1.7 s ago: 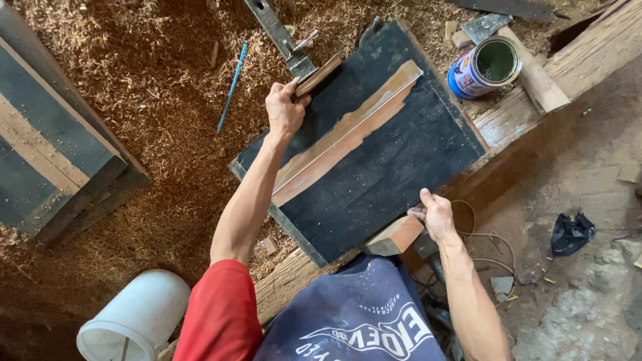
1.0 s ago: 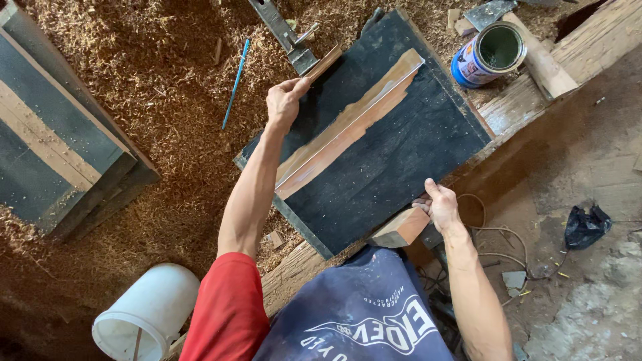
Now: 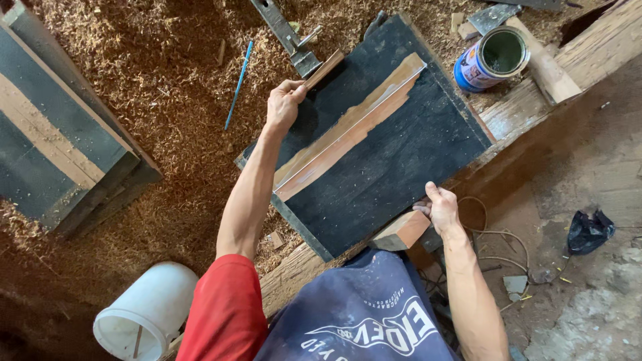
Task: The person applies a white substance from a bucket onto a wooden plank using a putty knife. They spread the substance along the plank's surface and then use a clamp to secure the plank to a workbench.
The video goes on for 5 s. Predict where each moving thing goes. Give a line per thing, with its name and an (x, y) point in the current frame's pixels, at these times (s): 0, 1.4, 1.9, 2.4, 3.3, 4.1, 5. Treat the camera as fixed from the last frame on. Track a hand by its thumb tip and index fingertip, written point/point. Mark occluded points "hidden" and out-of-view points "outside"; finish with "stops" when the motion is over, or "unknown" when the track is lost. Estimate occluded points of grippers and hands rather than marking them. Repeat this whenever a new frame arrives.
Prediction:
thin wooden strip: (323, 71) hidden hidden hidden (392, 129) stops
thick angled wooden block: (400, 232) (417, 199) (427, 197) (426, 191) (425, 200) (438, 198) (438, 200)
long metal bar clamp: (291, 43) (291, 43) (291, 43) (423, 225) (428, 243) stops
left hand: (304, 86)/(306, 84) (413, 218)/(421, 184) (408, 214)/(430, 180) (408, 207)/(429, 169) (410, 212)/(432, 176) (436, 236)/(438, 173) (430, 235)/(438, 176)
right hand: (429, 183)/(421, 192) (417, 169)/(420, 182) (448, 179)/(439, 182) (468, 256)/(465, 238) (473, 271)/(472, 269) (474, 266)/(477, 260) (448, 286)/(469, 269)

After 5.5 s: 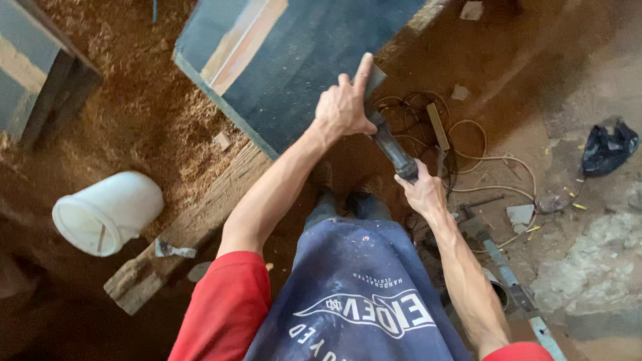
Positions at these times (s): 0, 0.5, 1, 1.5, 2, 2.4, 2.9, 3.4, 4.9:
thick angled wooden block: (373, 80) (374, 85) (366, 93) (365, 87) (368, 87) (364, 90) (362, 90) (362, 89) (387, 87)
long metal bar clamp: (392, 148) (397, 147) (396, 160) (398, 149) (400, 154) (396, 158) (394, 154) (395, 153) (416, 158)
left hand: (372, 133)/(362, 52) (373, 131)/(362, 54) (371, 134)/(361, 60) (373, 128)/(361, 53) (372, 132)/(363, 56) (371, 137)/(362, 60) (370, 135)/(360, 59) (371, 133)/(358, 57) (379, 130)/(375, 59)
right hand: (399, 178)/(414, 160) (401, 180)/(419, 159) (468, 177)/(437, 176) (459, 174)/(465, 164) (477, 181)/(491, 169) (454, 189)/(445, 184) (451, 192)/(430, 191) (435, 201)/(422, 192) (471, 178)/(474, 175)

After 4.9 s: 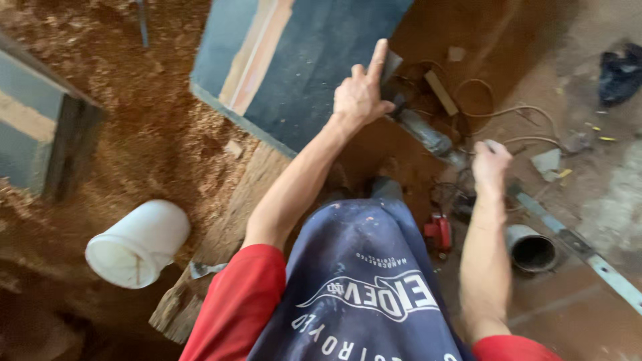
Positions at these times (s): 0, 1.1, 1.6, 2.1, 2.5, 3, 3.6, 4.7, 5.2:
dark wooden panel with a tan stripe: (291, 58) (291, 58) (291, 58) (286, 23) (295, 52) (296, 49) (308, 40) (289, 52) (303, 113)
thin wooden strip: outside outside outside (113, 20) (113, 20) (113, 20) (113, 20) hidden hidden
thick angled wooden block: (389, 66) (354, 102) (341, 69) (328, 51) outside outside outside hidden hidden
long metal bar clamp: (425, 132) outside stops
left hand: (390, 111)/(378, 39) (334, 95)/(327, 69) outside (243, 24)/(242, 35) (255, 23)/(253, 43) (257, 25)/(250, 39) (251, 24)/(241, 41) (274, 134)/(269, 147) (277, 142)/(276, 147)
right hand: (482, 143)/(485, 140) (345, 111)/(345, 77) (330, 60)/(349, 51) (322, 38)/(330, 25) outside outside outside unknown

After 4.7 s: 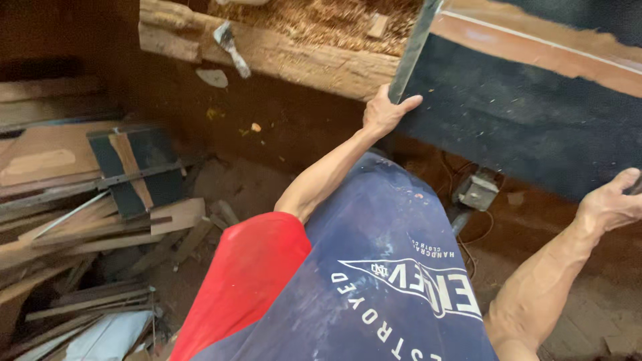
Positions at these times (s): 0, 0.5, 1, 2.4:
dark wooden panel with a tan stripe: (527, 85) (450, 122) (528, 53) (528, 53)
long metal bar clamp: (473, 199) (473, 199) (515, 249) (478, 239)
left hand: (419, 99)/(395, 88) (413, 110)/(401, 104) (409, 121)/(396, 122) (411, 198)/(410, 188)

